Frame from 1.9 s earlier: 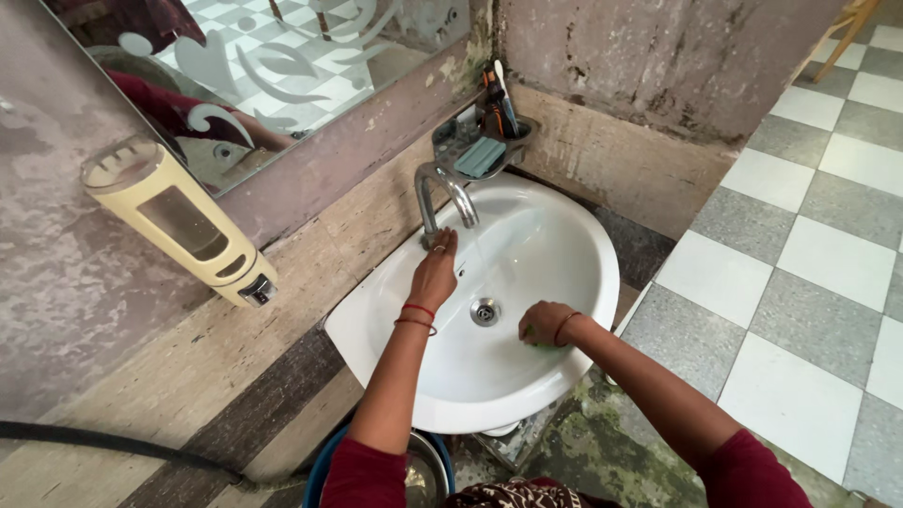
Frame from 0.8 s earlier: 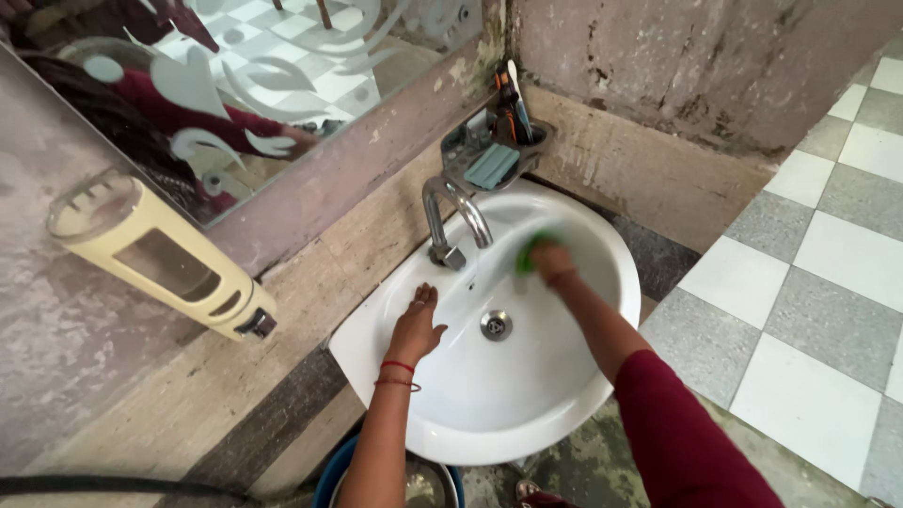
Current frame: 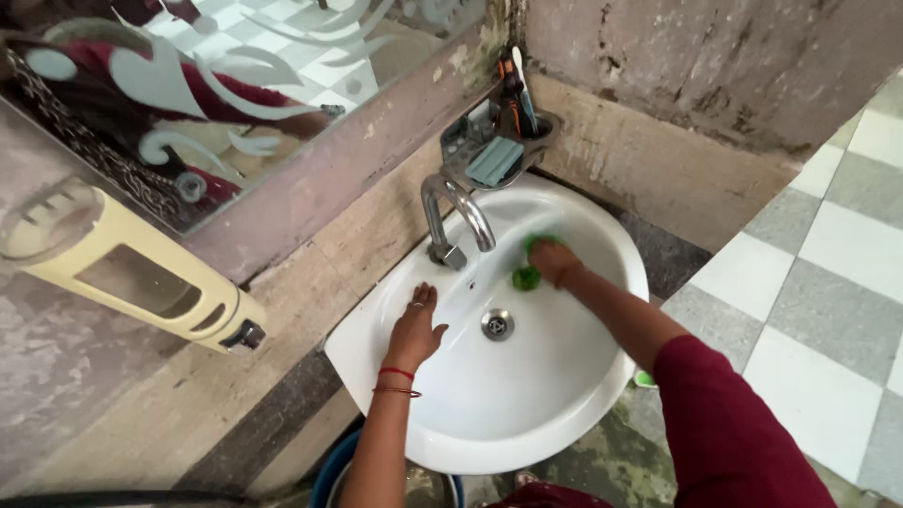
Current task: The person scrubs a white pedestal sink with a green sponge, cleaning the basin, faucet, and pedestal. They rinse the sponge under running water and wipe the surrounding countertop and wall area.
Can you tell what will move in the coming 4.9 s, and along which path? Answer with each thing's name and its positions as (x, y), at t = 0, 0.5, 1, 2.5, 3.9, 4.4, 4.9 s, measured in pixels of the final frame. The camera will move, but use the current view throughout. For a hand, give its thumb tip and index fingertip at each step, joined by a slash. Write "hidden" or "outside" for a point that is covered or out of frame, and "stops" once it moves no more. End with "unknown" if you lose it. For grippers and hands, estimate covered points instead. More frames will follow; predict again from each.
green mesh scrubber: (531, 267) (544, 236) (523, 280) (498, 219) (593, 261) (547, 248) (539, 251)
right hand: (540, 252)/(543, 247) (544, 236)/(549, 234) (534, 263)/(520, 256) (503, 220)/(490, 214) (577, 266)/(581, 256) (540, 249)/(543, 239) (551, 228)/(548, 227)

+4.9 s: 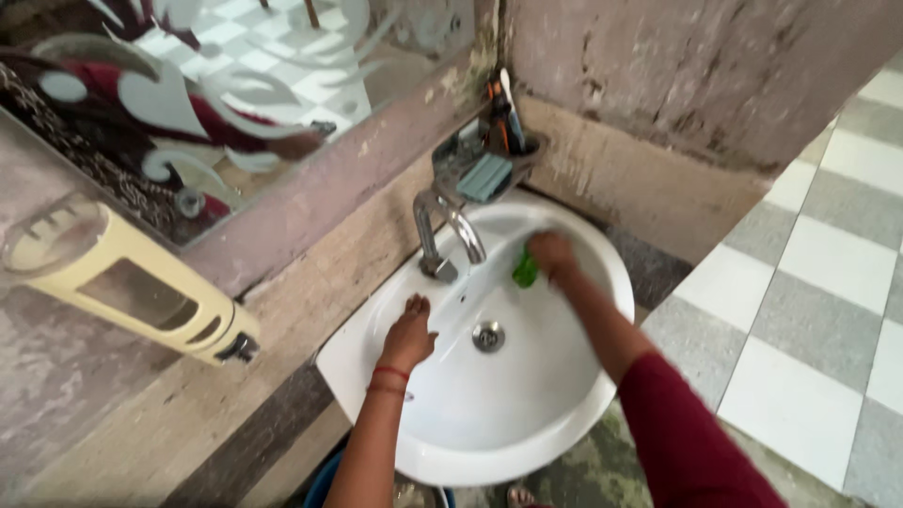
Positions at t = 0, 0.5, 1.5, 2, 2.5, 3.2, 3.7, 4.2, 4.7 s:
green mesh scrubber: (526, 267) (527, 268) (495, 322) (496, 344) (506, 311) (521, 337) (528, 336) (530, 342) (532, 327)
left hand: (434, 337)/(423, 301) (435, 336)/(423, 299) (434, 337)/(421, 301) (435, 336)/(423, 300) (436, 335)/(425, 300) (509, 359)/(501, 329) (500, 346)/(497, 327) (510, 328)/(511, 328) (525, 334)/(514, 317)
right hand: (538, 244)/(534, 243) (528, 251)/(531, 250) (508, 321)/(507, 318) (501, 326)/(503, 325) (515, 312)/(518, 312) (538, 332)/(524, 319) (548, 323)/(536, 313) (549, 320)/(541, 311) (538, 318)/(536, 312)

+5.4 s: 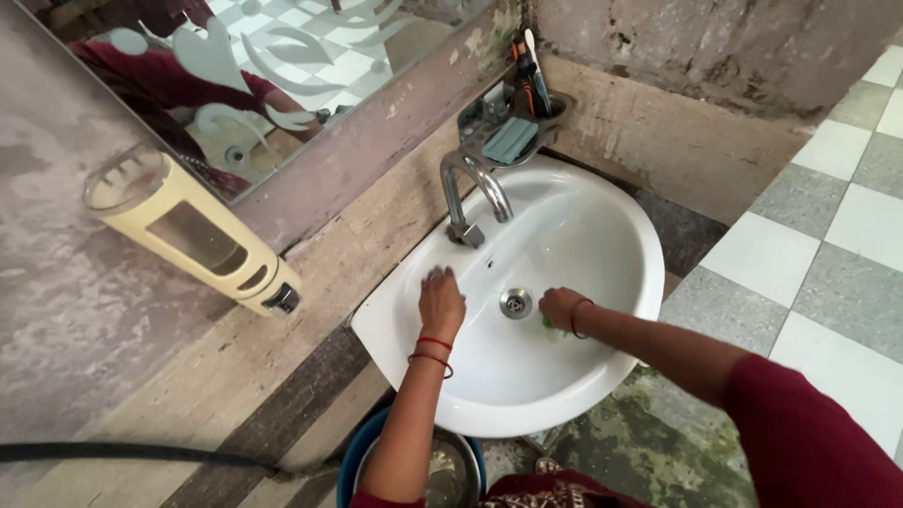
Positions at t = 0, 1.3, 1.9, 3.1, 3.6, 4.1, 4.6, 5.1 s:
green mesh scrubber: (547, 319) (545, 304) (534, 302) (550, 259) (552, 294) (548, 271) (544, 273) (520, 272)
right hand: (545, 310)/(554, 304) (529, 304)/(537, 291) (535, 293)/(539, 289) (554, 274)/(559, 272) (554, 286)/(555, 282) (550, 272)/(555, 269) (538, 284)/(542, 282) (523, 261)/(526, 253)

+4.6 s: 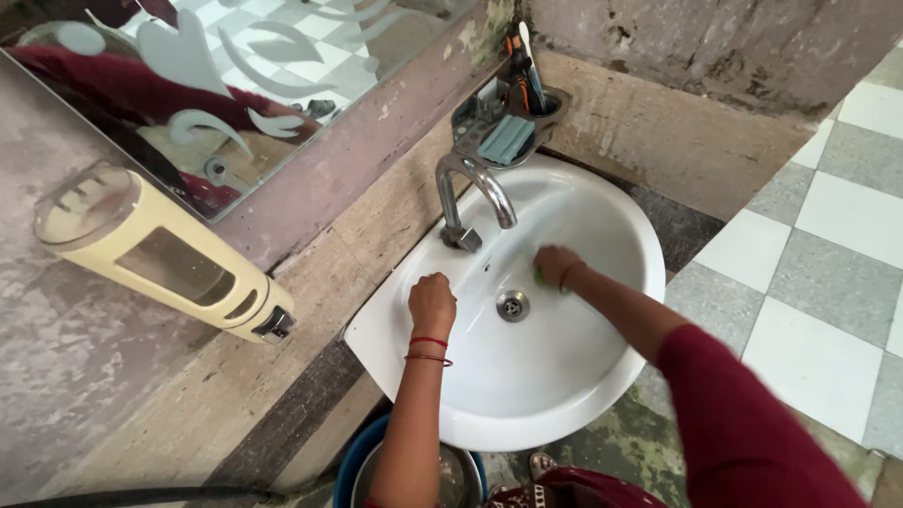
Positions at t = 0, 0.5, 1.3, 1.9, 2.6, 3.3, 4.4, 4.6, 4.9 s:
green mesh scrubber: (540, 272) (516, 272) (523, 256) (521, 254) (468, 326) (514, 264) (538, 265) (563, 223) (540, 246)
right hand: (534, 284)/(538, 281) (519, 262)/(521, 252) (518, 254)/(520, 253) (516, 259)/(523, 259) (480, 313)/(478, 301) (521, 264)/(520, 258) (537, 264)/(540, 263) (554, 243)/(557, 241) (543, 236)/(547, 235)

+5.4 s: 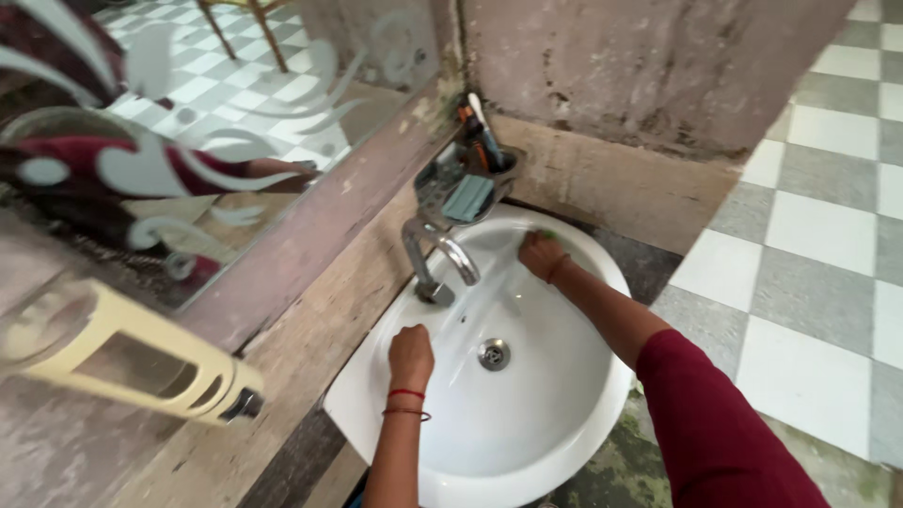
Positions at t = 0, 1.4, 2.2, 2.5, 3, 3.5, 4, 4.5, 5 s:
green mesh scrubber: (540, 237) (584, 290) (493, 282) (483, 249) (459, 297) (476, 354) (480, 331) (505, 353) (497, 295)
left hand: (417, 336)/(421, 340) (426, 321)/(426, 319) (421, 324)/(426, 326) (422, 328)/(428, 328) (427, 328)/(430, 333) (444, 308)/(446, 296) (448, 324)/(441, 305) (496, 327)/(512, 308) (480, 307)/(486, 277)
right hand: (532, 262)/(535, 258) (554, 297)/(556, 292) (506, 287)/(492, 280) (485, 272)/(478, 259) (470, 294)/(469, 280) (463, 352)/(463, 336) (483, 318)/(478, 314) (500, 313)/(490, 321) (492, 263)/(484, 270)

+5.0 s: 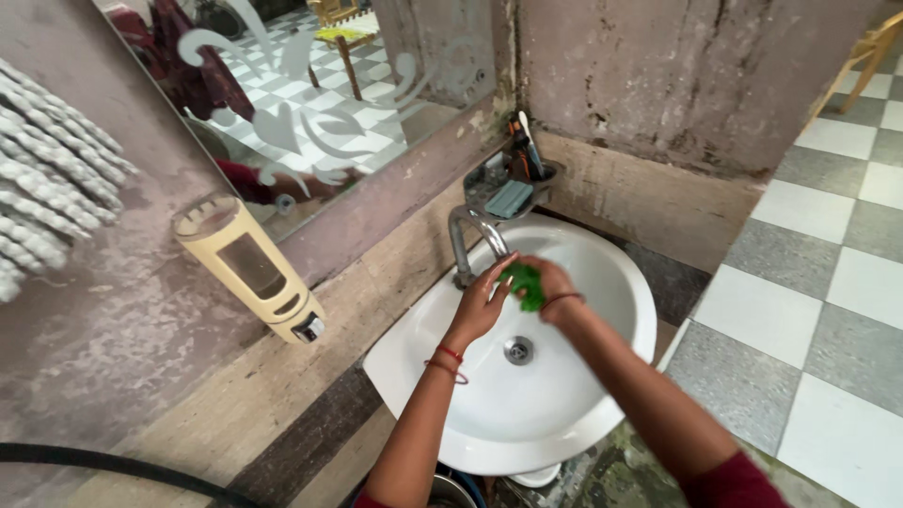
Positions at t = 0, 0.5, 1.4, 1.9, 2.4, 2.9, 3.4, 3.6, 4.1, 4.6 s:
green mesh scrubber: (525, 285) (470, 202) (460, 223) (506, 305) (528, 310) (461, 228) (537, 337) (547, 230) (370, 137) (393, 141)
left hand: (508, 285)/(515, 260) (494, 324)/(500, 315) (495, 351)/(499, 346) (496, 319)/(500, 306) (503, 322)/(499, 300) (473, 236)/(466, 225) (475, 312)/(457, 288) (457, 316)/(442, 293) (402, 328)/(395, 303) (408, 335)/(400, 308)
right hand: (523, 256)/(516, 262) (448, 220)/(450, 207) (456, 238)/(451, 228) (498, 304)/(504, 287) (510, 313)/(509, 296) (469, 238)/(450, 204) (529, 328)/(528, 310) (526, 243)/(535, 231) (368, 166)/(342, 132) (378, 171)/(362, 133)

